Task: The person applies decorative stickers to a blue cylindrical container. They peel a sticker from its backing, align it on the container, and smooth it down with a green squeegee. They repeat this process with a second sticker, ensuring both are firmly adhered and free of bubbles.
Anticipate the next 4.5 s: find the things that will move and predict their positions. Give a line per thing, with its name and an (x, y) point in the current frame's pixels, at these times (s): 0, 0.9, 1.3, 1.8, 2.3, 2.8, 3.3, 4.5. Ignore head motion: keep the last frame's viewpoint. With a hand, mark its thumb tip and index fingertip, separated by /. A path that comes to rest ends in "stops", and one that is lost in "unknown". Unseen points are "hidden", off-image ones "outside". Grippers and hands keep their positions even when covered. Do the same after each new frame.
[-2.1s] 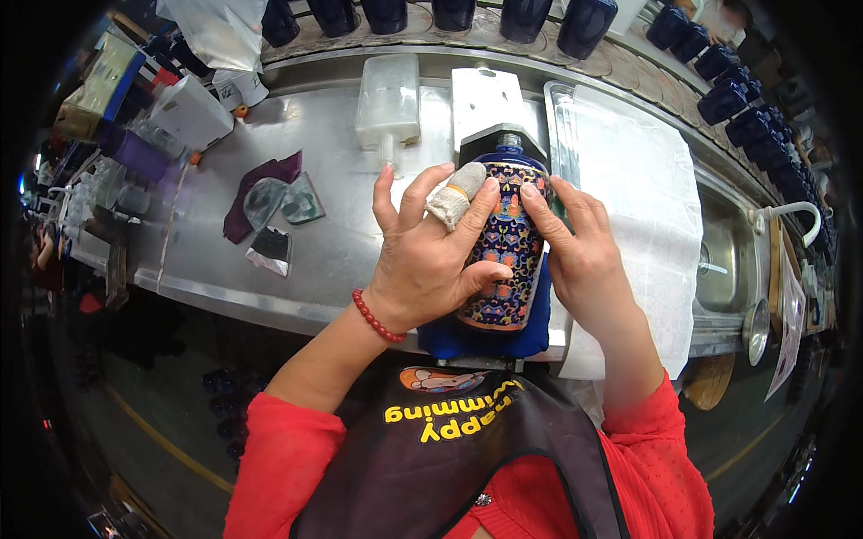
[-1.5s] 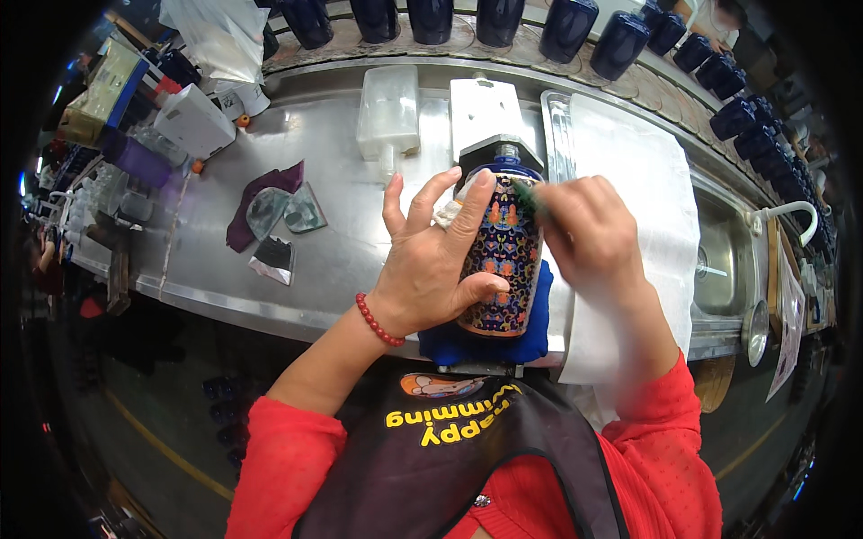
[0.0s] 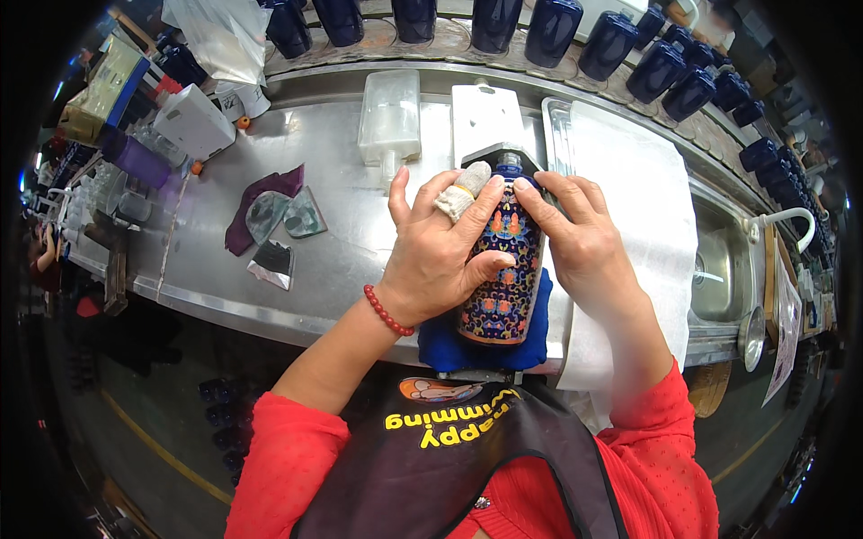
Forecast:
green squeegee: (546, 193) (551, 196) (553, 197) (563, 208) (512, 240) (533, 270) (493, 359) (549, 326)
left hand: (513, 266)/(494, 185) (501, 258)/(487, 179) (514, 263)/(495, 182) (521, 274)/(507, 177) (485, 291)/(457, 197) (487, 351)/(450, 256) (490, 335)/(457, 251) (503, 319)/(463, 239)
right hand: (559, 227)/(521, 184) (568, 231)/(536, 181) (563, 231)/(531, 191) (561, 218)/(550, 182) (537, 253)/(525, 226) (530, 292)/(520, 262) (525, 340)/(506, 336) (551, 349)/(526, 326)

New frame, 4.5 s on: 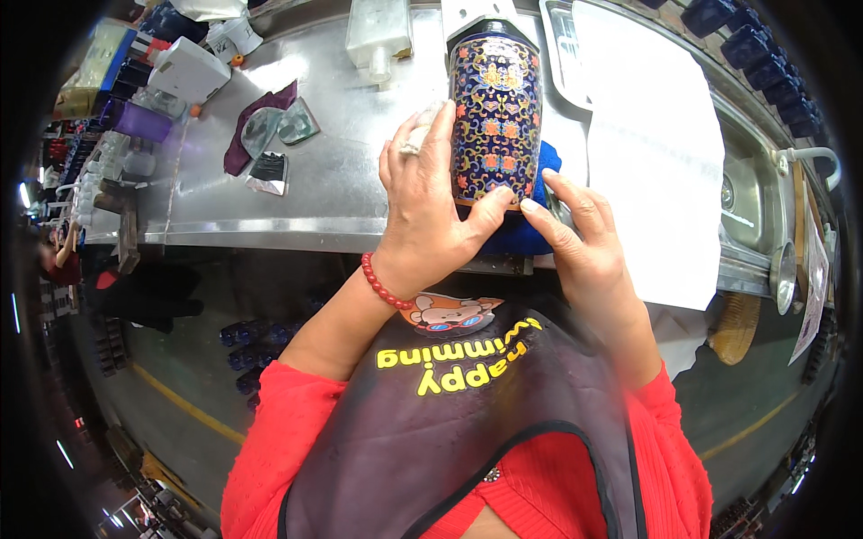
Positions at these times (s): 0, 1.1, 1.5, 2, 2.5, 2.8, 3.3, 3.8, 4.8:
green squeegee: (557, 209) (550, 214) (551, 215) (539, 228) (574, 202) (536, 232) (529, 247) (511, 217) (523, 250)
left hand: (502, 197)/(446, 106) (485, 199)/(441, 119) (483, 200)/(437, 122) (474, 249)/(486, 208) (487, 220)/(489, 143) (492, 217)/(452, 124) (494, 216)/(462, 122) (493, 220)/(443, 123) (497, 216)/(452, 117)
right hand: (563, 240)/(528, 204) (540, 239)/(506, 207) (545, 235)/(512, 202) (547, 217)/(546, 189) (570, 209)/(577, 186) (548, 252)/(541, 237) (539, 252)/(532, 241) (537, 247)/(529, 233) (537, 255)/(532, 246)

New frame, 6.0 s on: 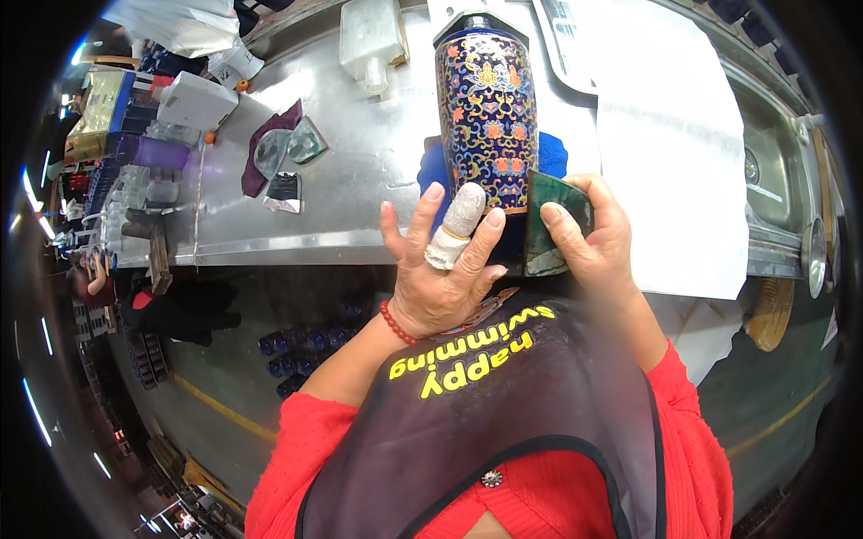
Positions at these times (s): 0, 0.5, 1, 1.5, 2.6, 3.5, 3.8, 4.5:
green squeegee: (554, 220) (552, 221) (561, 230) (564, 236) (558, 236) stops
left hand: (497, 267)/(497, 219) (493, 257)/(501, 221) (481, 244)/(482, 206) (481, 219)/(506, 203) (474, 219)/(495, 208) (479, 209)/(489, 190) (488, 208)/(488, 176) (488, 202)/(488, 169)
right hand: (543, 208)/(553, 194) (542, 208)/(552, 195) (548, 218)/(551, 194) (555, 229)/(551, 200) (552, 225)/(548, 203) (546, 224)/(543, 200) stops

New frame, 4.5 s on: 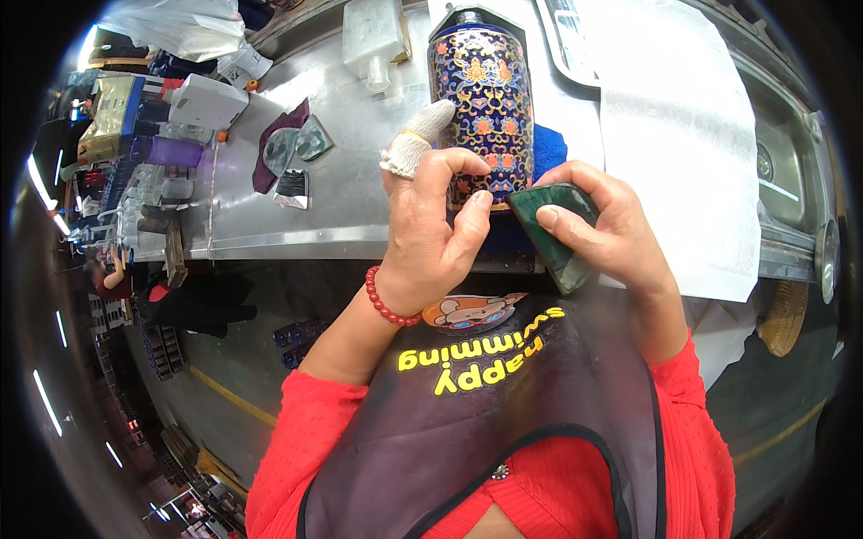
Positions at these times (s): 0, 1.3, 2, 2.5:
left hand: (483, 199)/(482, 166) (486, 203)/(449, 140) (490, 228)/(528, 221) (495, 240)/(515, 240)

